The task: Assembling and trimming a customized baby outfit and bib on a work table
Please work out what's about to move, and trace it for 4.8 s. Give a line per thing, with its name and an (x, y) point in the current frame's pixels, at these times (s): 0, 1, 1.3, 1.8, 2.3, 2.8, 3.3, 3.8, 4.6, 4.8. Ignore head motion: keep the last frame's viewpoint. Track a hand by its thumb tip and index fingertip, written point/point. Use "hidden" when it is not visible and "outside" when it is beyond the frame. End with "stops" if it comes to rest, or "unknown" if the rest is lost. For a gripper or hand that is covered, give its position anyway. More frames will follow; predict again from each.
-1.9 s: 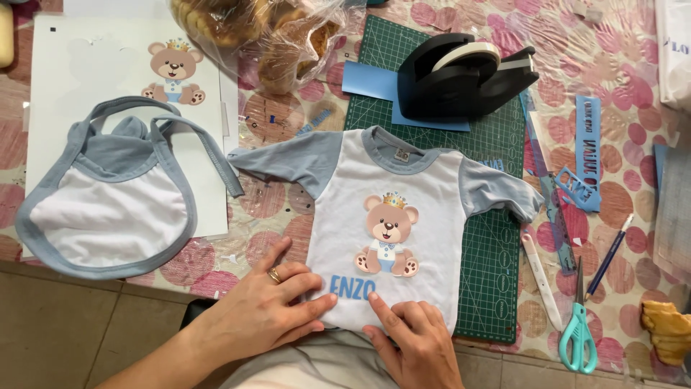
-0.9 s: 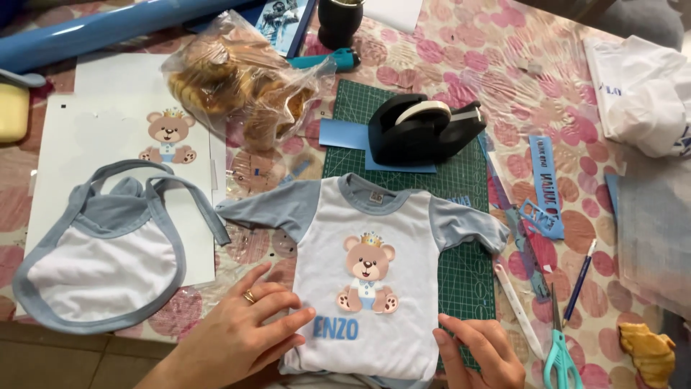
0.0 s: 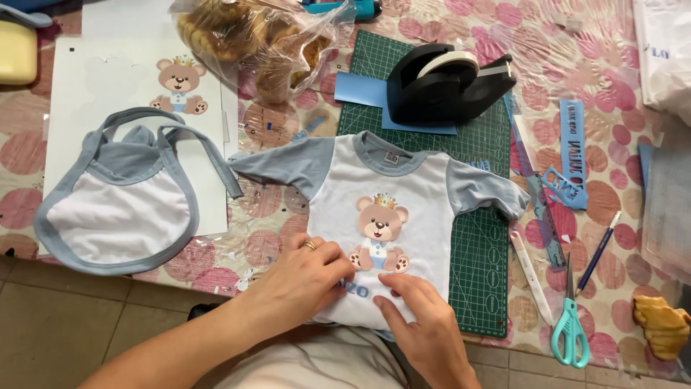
large blue ENZO decal: (348, 287) (362, 322) (363, 301) (377, 317) (372, 312) (349, 289) (348, 286) stops
left hand: (345, 291)/(348, 280) (355, 326)/(353, 320) (331, 311)/(332, 277) (320, 310)/(324, 264) (319, 305)/(325, 274) (324, 312)/(325, 299) (318, 308)/(329, 296) (317, 309)/(330, 295) (303, 304)/(309, 295) (299, 302)/(306, 288)
right hand: (377, 303)/(380, 279) (396, 331)/(404, 312) (381, 313)/(383, 308) (395, 320)/(380, 297) (384, 314)/(379, 295) (366, 297)/(372, 276) (384, 292)/(384, 282) (371, 319)/(368, 298) (416, 312)/(430, 292) (419, 314)/(430, 291)

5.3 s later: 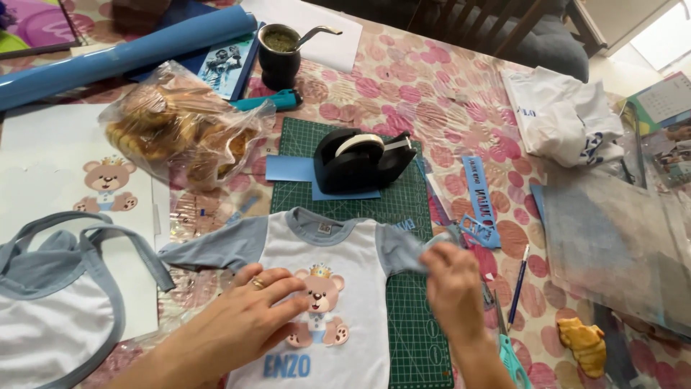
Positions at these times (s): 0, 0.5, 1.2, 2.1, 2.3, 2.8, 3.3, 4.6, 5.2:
blue JULIAN decal: hidden hidden (360, 227) (400, 305) (408, 340) (425, 378) outside outside outside
teal-handled scissors: (505, 345) (505, 345) (505, 345) (505, 345) (505, 345) (514, 351) outside outside outside
left hand: (296, 326)/(309, 306) (298, 232)/(300, 235) (306, 253)/(313, 247) (395, 318)/(391, 292) (397, 341)/(401, 340) (416, 387)/(415, 376) outside outside outside
right hand: (434, 271)/(422, 255) (415, 315)/(406, 296) (370, 235)/(361, 212) (408, 327)/(420, 302) (444, 366)/(448, 339) (515, 385)/(523, 385) outside outside outside

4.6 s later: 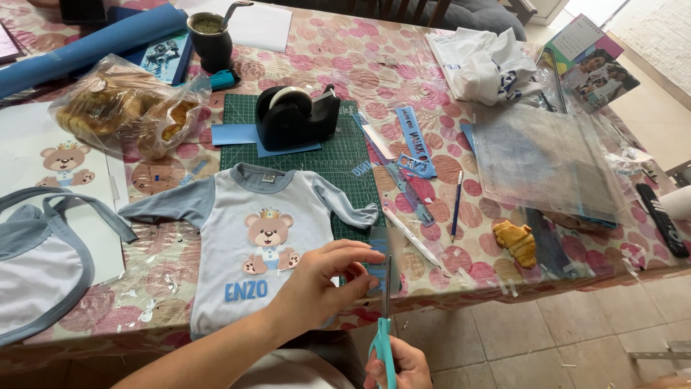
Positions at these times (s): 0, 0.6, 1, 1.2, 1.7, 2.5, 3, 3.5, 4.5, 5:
blue JULIAN decal: (378, 266) (391, 287) (398, 302) (385, 290) (366, 305) (331, 369) (283, 373) (275, 362) (294, 289) (289, 286)
teal-handled scissors: (384, 326) (392, 325) (414, 325) (413, 335) (402, 337) (474, 249) (458, 235) (442, 233) stops
left hand: (372, 281)/(383, 264) (386, 307)/(396, 288) (390, 316)/(405, 300) (357, 303)/(396, 294) (345, 304)/(388, 305) (312, 365)/(322, 369) (267, 378)/(276, 374) (262, 361)/(279, 354) (239, 334)/(260, 314) (244, 330)/(273, 305)
right hand: (371, 359)/(374, 372) (373, 354)/(377, 362) (395, 352)/(390, 356) (410, 373)/(404, 374) (396, 368)/(410, 381) (475, 276)/(487, 277) (474, 255)/(477, 249) (296, 369)/(290, 353) (306, 288)/(307, 281) (300, 284)/(300, 278)

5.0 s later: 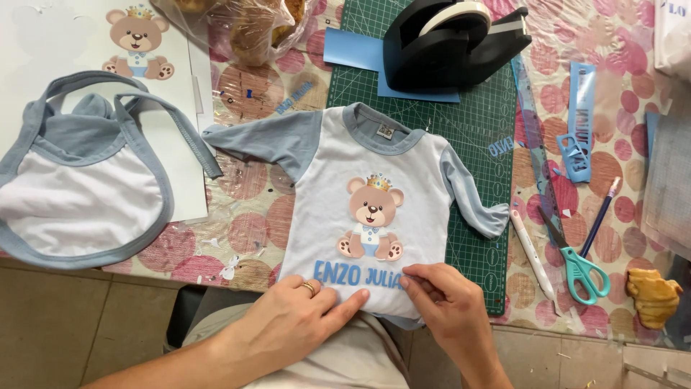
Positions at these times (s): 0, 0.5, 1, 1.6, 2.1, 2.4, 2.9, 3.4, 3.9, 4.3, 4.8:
large blue ENZO decal: (337, 272) (337, 272) (337, 272) (337, 272) (337, 272) (337, 272) (337, 272) (342, 269) (339, 272) (306, 196) (259, 88)
small blue ENZO decal: (501, 146) (501, 146) (501, 146) (501, 146) (501, 146) (501, 146) (501, 146) (515, 138) (540, 157) (512, 228) (435, 268)
left hand: (329, 310)/(364, 293) (335, 306)/(365, 286) (332, 309)/(367, 293) (325, 326)/(351, 311) (313, 308)/(307, 294) (309, 295)/(308, 283) (328, 196)/(334, 170) (335, 286)/(330, 242) (327, 280)/(326, 253) (308, 219)/(308, 216) (286, 134)/(273, 111)
right hand: (403, 283)/(403, 273) (407, 283)/(410, 270) (423, 296)/(422, 284) (416, 292)/(415, 279) (418, 291)/(420, 278) (421, 291)/(425, 277) (464, 233)/(470, 215) (494, 155)/(512, 136) (526, 180)/(524, 164) (524, 240)/(533, 223) (456, 276)/(451, 259)

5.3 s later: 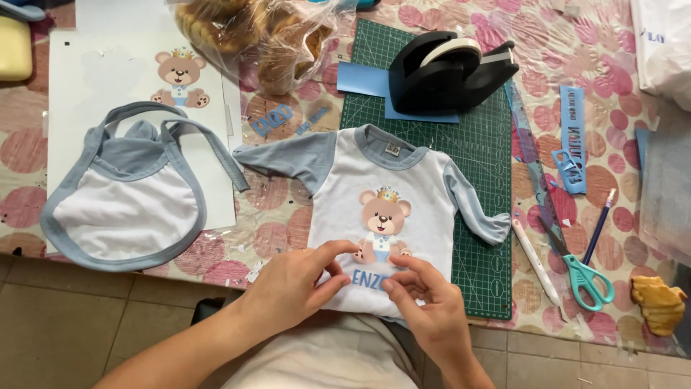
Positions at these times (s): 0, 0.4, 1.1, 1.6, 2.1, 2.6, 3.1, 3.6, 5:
small blue ENZO decal: (370, 280) (356, 284) (415, 281) (434, 245) (470, 281) (483, 290) (529, 347) (501, 369) (352, 277)
teal-handled scissors: (574, 267) (574, 267) (569, 267) (514, 320) (451, 325) (457, 329) (487, 357) (605, 336) (593, 284)
left hand: (347, 282)/(356, 252) (340, 288)/(343, 257) (398, 293)/(401, 293) (420, 260)/(424, 246) (451, 289)/(458, 275) (463, 298)/(475, 283) (499, 348)/(517, 334) (472, 360)/(507, 343) (312, 283)/(316, 275)
right hand: (387, 287)/(391, 262) (377, 285)/(382, 278) (592, 289)/(596, 286) (504, 343)/(492, 331) (448, 364)/(430, 357) (441, 358)/(437, 366) (465, 382)/(455, 388) (574, 354)/(583, 347) (370, 281)/(368, 275)

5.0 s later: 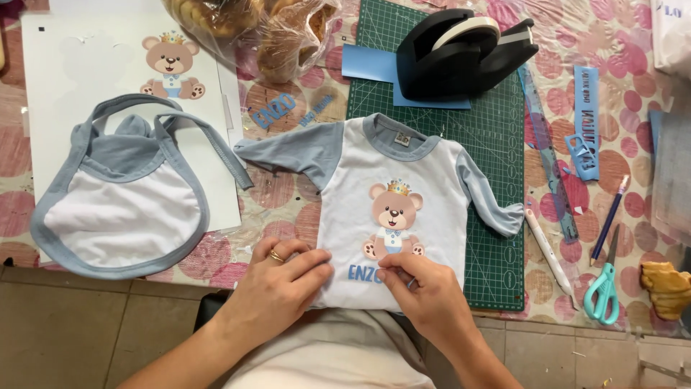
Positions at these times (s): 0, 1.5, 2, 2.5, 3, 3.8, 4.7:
left hand: (324, 279)/(328, 272) (353, 309)/(363, 283) (350, 308)/(360, 283) (352, 307)/(359, 281) (351, 305)/(357, 281) (351, 312)/(356, 285) (342, 295)/(344, 262)
right hand: (382, 275)/(380, 269) (412, 312)/(409, 284) (429, 293)/(434, 272) (425, 293)/(431, 270) (426, 287)/(431, 270) stops

